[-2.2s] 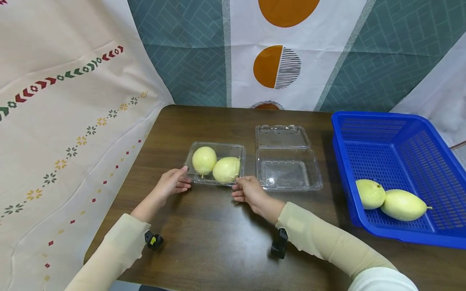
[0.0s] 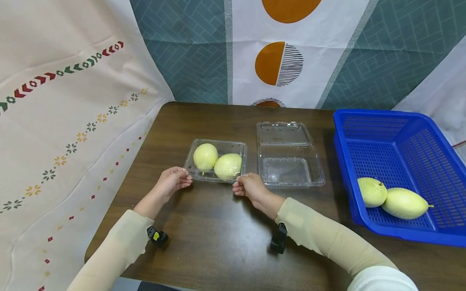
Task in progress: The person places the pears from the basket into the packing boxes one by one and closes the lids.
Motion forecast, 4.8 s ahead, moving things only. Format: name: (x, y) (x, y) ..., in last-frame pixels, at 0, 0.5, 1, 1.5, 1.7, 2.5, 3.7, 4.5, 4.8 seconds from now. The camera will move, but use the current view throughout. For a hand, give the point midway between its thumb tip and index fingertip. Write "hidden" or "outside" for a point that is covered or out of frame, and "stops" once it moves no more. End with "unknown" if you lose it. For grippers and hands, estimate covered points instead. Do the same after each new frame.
left hand: (186, 174) (186, 173) (186, 173) (182, 170) (180, 166) (183, 155) (224, 148) (252, 153) (259, 154)
right hand: (234, 181) (233, 180) (234, 180) (234, 180) (236, 180) (243, 181) (292, 169) (344, 171) (369, 175)

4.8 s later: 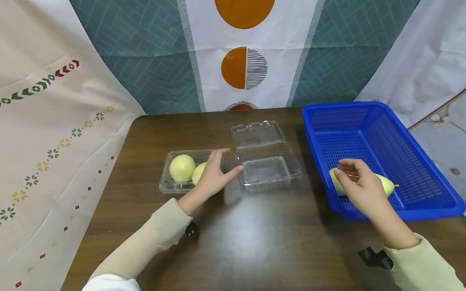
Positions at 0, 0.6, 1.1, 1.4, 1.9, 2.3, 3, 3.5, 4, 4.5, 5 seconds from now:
left hand: (233, 158) (245, 161) (247, 163) (248, 163) (249, 165) (249, 167) (248, 168) unknown
right hand: (337, 165) (369, 168) (372, 173) (372, 176) (373, 182) (371, 188) (370, 188) (370, 187) (371, 188) (372, 187) (378, 182)

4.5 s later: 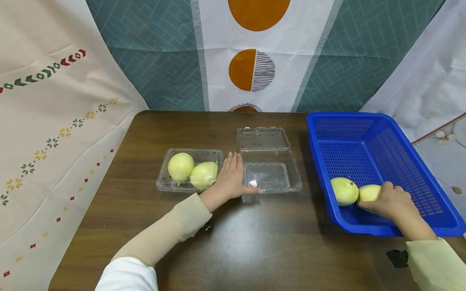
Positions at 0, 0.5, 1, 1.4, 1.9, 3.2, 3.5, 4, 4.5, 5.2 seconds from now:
yellow-green pear: (374, 197) (379, 193) (380, 185) (374, 175) (361, 167) (306, 168) (295, 167) (279, 166) (266, 169) (257, 174)
right hand: (373, 198) (380, 194) (381, 185) (373, 176) (359, 168) (303, 169) (293, 169) (277, 168) (263, 171) (255, 175)

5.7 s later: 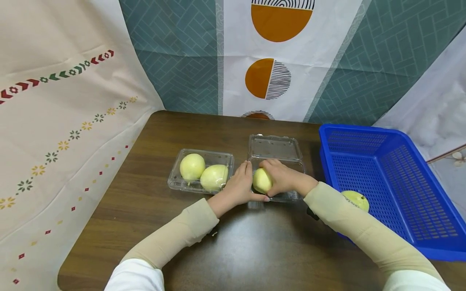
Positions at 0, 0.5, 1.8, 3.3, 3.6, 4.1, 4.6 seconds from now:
right hand: (261, 181) (259, 182) (261, 175) (295, 152) (307, 153) (331, 159) (349, 172)

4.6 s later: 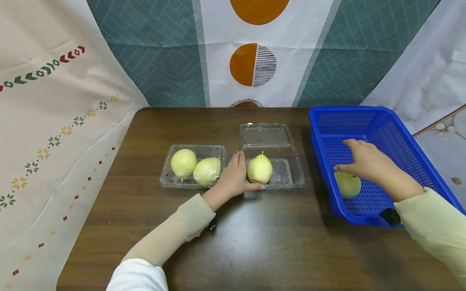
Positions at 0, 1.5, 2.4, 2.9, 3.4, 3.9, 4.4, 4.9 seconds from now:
yellow-green pear: (347, 184) (346, 181) (346, 182) (347, 182) (347, 181) (351, 175) (353, 173) (356, 170)
right hand: (338, 155) (342, 183) (340, 184) (339, 183) (341, 183) (347, 177) (350, 175) (353, 173)

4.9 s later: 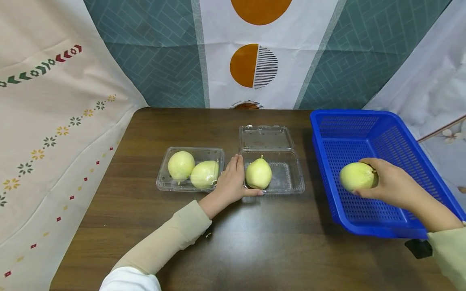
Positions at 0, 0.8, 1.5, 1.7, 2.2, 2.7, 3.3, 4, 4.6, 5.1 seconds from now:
yellow-green pear: (358, 178) (353, 176) (339, 172) (331, 172) (313, 173) (298, 170) (289, 170) (285, 173) stops
right hand: (355, 179) (351, 178) (336, 174) (328, 173) (310, 174) (296, 171) (287, 170) (282, 170) (280, 172) (278, 172)

